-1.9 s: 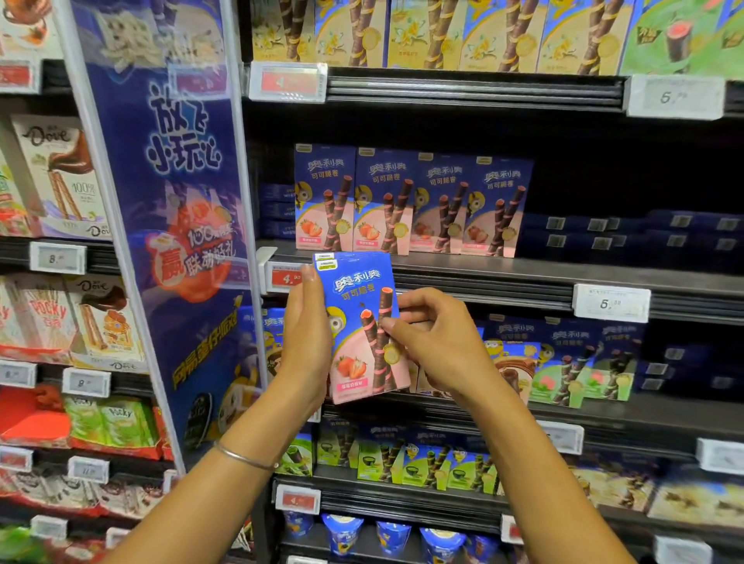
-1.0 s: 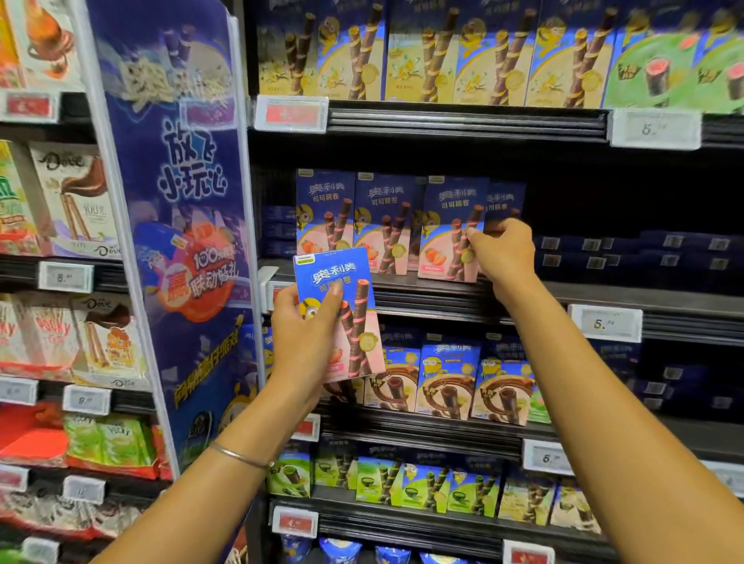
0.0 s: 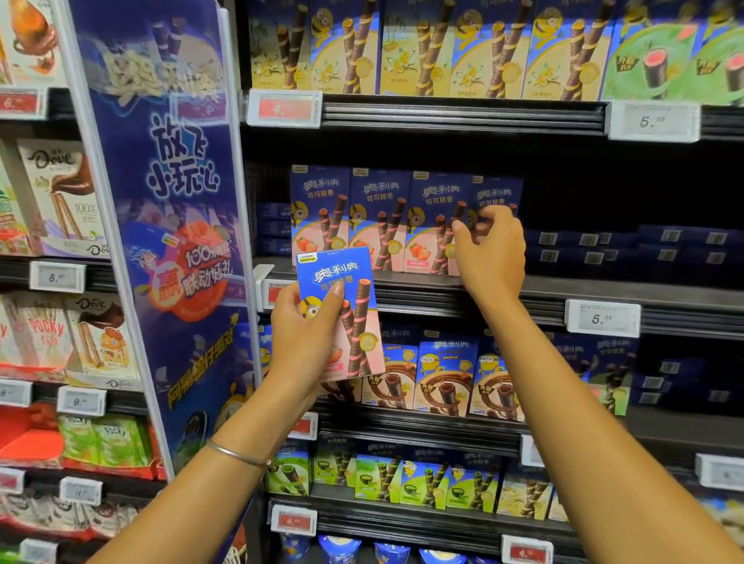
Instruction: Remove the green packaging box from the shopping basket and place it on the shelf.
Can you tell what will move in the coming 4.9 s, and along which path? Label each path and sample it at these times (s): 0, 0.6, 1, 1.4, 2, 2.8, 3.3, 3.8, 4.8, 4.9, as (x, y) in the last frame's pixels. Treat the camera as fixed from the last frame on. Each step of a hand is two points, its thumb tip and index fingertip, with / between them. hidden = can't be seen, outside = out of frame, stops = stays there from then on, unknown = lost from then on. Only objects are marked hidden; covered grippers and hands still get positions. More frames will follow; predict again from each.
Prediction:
pink and blue strawberry wafer roll box: (341, 314) (446, 242) (501, 230) (493, 229) (492, 229) (487, 235) (487, 235) hidden hidden hidden
left hand: (336, 282)/(324, 287) (425, 211)/(409, 212) (365, 209)/(273, 179) (364, 224)/(278, 202) (360, 231)/(298, 211) (346, 208)/(262, 190) (436, 385)/(398, 350) outside outside outside
right hand: (459, 221)/(479, 215) (472, 250)/(484, 226) (522, 240)/(532, 224) (482, 255)/(506, 237) (477, 248)/(490, 240) (504, 212)/(516, 223) (600, 376)/(587, 354) outside outside outside

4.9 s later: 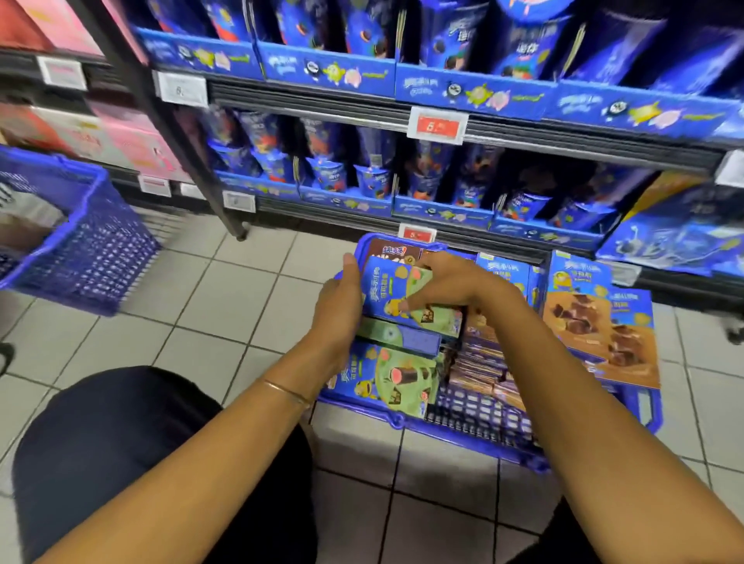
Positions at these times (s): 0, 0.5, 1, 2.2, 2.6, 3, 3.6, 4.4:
green and blue wafer roll box: (387, 378) (387, 378) (387, 378) (387, 378) (387, 378) (387, 378) (406, 343) hidden
green and blue wafer roll box: hidden hidden hidden (485, 226) (404, 232) (386, 208) (401, 212) hidden
green and blue wafer roll box: (410, 297) (425, 258) (393, 244) (356, 226) (351, 231) (322, 195) hidden hidden
left hand: (346, 251)/(381, 288) (385, 216)/(367, 233) (384, 201)/(398, 212) (362, 187)/(372, 199) (355, 157)/(389, 207) (390, 198)/(365, 197) (403, 195)/(407, 199) unknown
right hand: (397, 306)/(413, 259) (412, 265)/(419, 264) (452, 236)/(423, 236) (516, 226)/(491, 233) (428, 228)/(420, 240) (432, 271)/(417, 298) (406, 340)/(427, 324) unknown

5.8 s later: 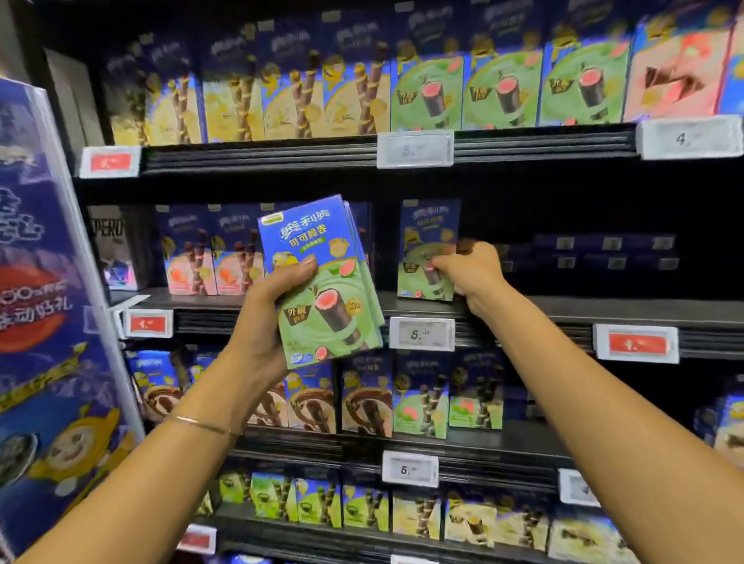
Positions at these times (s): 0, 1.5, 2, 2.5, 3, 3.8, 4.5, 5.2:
green and blue wafer roll box: (428, 250) hidden hidden (405, 241) (405, 241) hidden hidden hidden
green and blue wafer roll box: (320, 281) (373, 260) (473, 234) (456, 245) (448, 241) (444, 234) stops
green and blue wafer roll box: hidden hidden (367, 263) (359, 256) (356, 256) (385, 254) (519, 241) (498, 241)
left hand: (320, 268)/(339, 262) (379, 240)/(373, 239) (344, 221)/(359, 233) (332, 209)/(347, 224) (331, 212)/(345, 227) (363, 205)/(364, 217) (371, 217)/(363, 222) (376, 217)/(371, 225)
right hand: (429, 262)/(444, 257) (385, 265)/(400, 257) (484, 243)/(496, 238) (480, 263)/(484, 264) (455, 250)/(471, 248) (394, 248)/(410, 241) (540, 251)/(538, 248) (504, 241)/(515, 235)

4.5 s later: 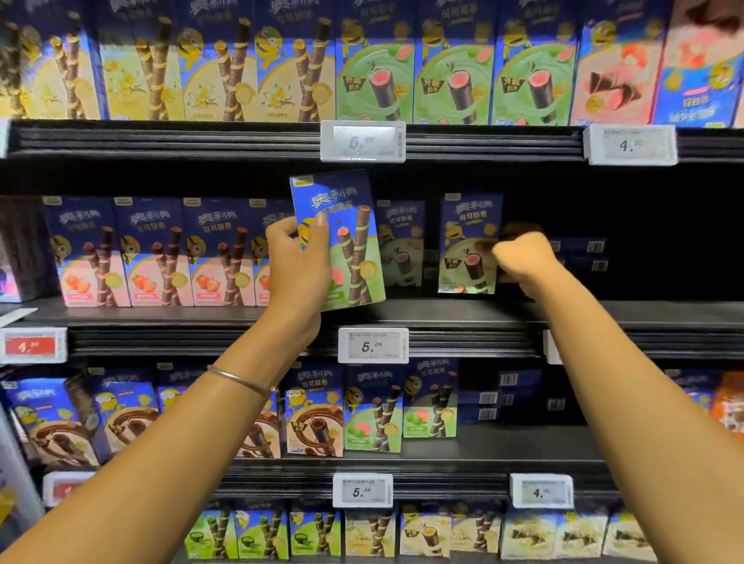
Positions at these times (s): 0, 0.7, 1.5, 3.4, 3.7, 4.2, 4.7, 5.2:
green and blue wafer roll box: (470, 243) (449, 243) (446, 237) (446, 237) (446, 237) hidden hidden hidden
green and blue box with two striped rolls: (339, 240) (349, 246) (388, 242) (347, 259) (348, 223) hidden hidden hidden
left hand: (316, 216)/(307, 221) (322, 217)/(316, 225) (372, 243)/(344, 211) (376, 234)/(371, 216) (408, 257)/(385, 216) outside outside outside
right hand: (491, 254)/(488, 251) (455, 243)/(465, 237) (415, 254)/(418, 247) (447, 254)/(461, 254) (466, 235)/(480, 237) outside outside outside

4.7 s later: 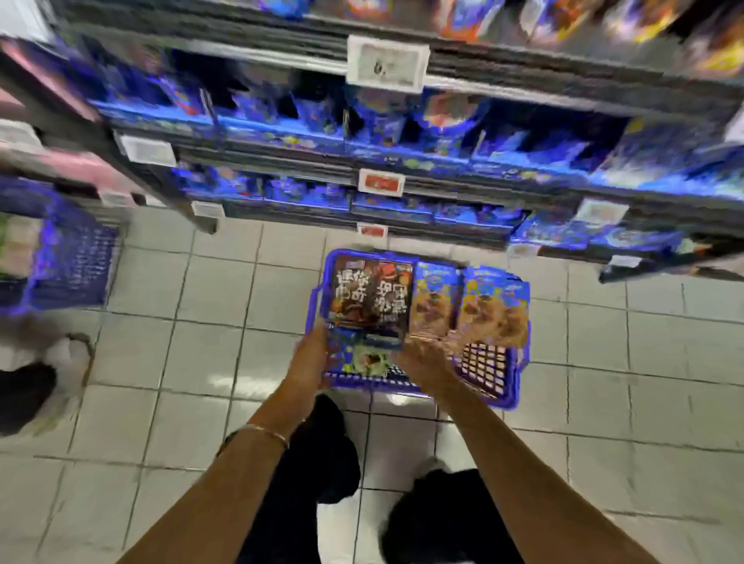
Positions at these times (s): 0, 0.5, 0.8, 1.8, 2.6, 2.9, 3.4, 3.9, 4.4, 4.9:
pair of green and blue wafer roll boxes: (360, 357) (379, 374) (385, 385) (408, 359) (358, 344) (360, 342) (366, 348) (368, 352) (381, 360) (379, 376)
green and blue box with two striped rolls: hidden hidden hidden (373, 366) (373, 366) (366, 351) (367, 354) (418, 330) (413, 334) (377, 334)
left hand: (323, 318)/(345, 338) (328, 320)/(352, 328) (334, 326)/(358, 336) (350, 305)/(355, 305) (326, 306)/(356, 282) (331, 304)/(358, 280) (337, 301)/(367, 290) (340, 302)/(372, 291) (356, 300)/(384, 292) (365, 304)/(371, 288)
right hand: (407, 344)/(390, 349) (371, 354)/(377, 338) (371, 357)/(378, 341) (421, 320)/(436, 333) (403, 326)/(396, 335) (382, 359)/(385, 342) (373, 355)/(376, 346) (441, 315)/(440, 306) (443, 320)/(438, 308) (419, 325)/(409, 322)

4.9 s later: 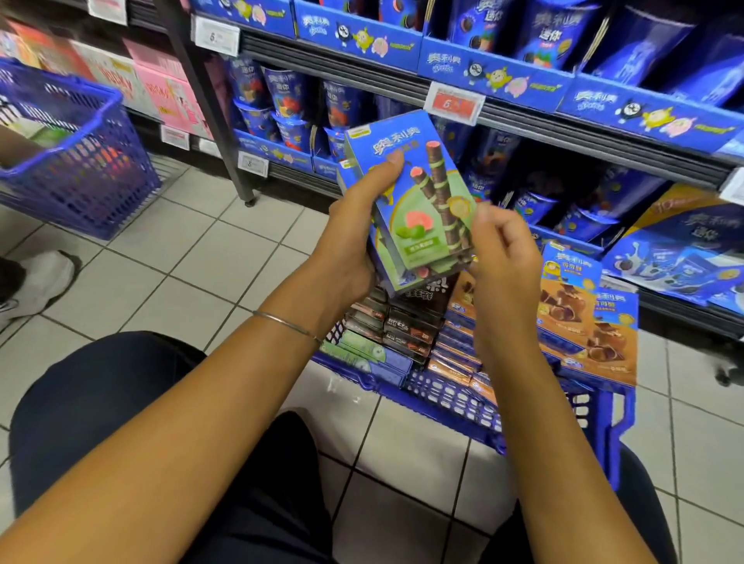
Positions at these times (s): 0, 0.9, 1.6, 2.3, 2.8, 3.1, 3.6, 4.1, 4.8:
pair of green and blue wafer roll boxes: (398, 270) (404, 278) (390, 260) (405, 278) (407, 283) (400, 291) (364, 111) hidden hidden
green and blue box with two striped rolls: (413, 191) (419, 194) (389, 171) (383, 201) (385, 155) (373, 168) hidden hidden hidden
green and blue wafer roll box: (374, 352) (367, 348) (547, 173) (455, 156) (444, 169) (423, 181) outside hidden hidden
left hand: (402, 169)/(414, 184) (402, 169)/(421, 179) (367, 134)/(405, 144) (391, 136)/(409, 166) (387, 140)/(408, 177) (379, 160)/(387, 207) outside/(380, 28) unknown
right hand: (484, 208)/(465, 216) (392, 338)/(397, 350) (593, 202)/(556, 201) (528, 153)/(449, 162) (453, 195)/(424, 196) (431, 212)/(411, 211) outside unknown

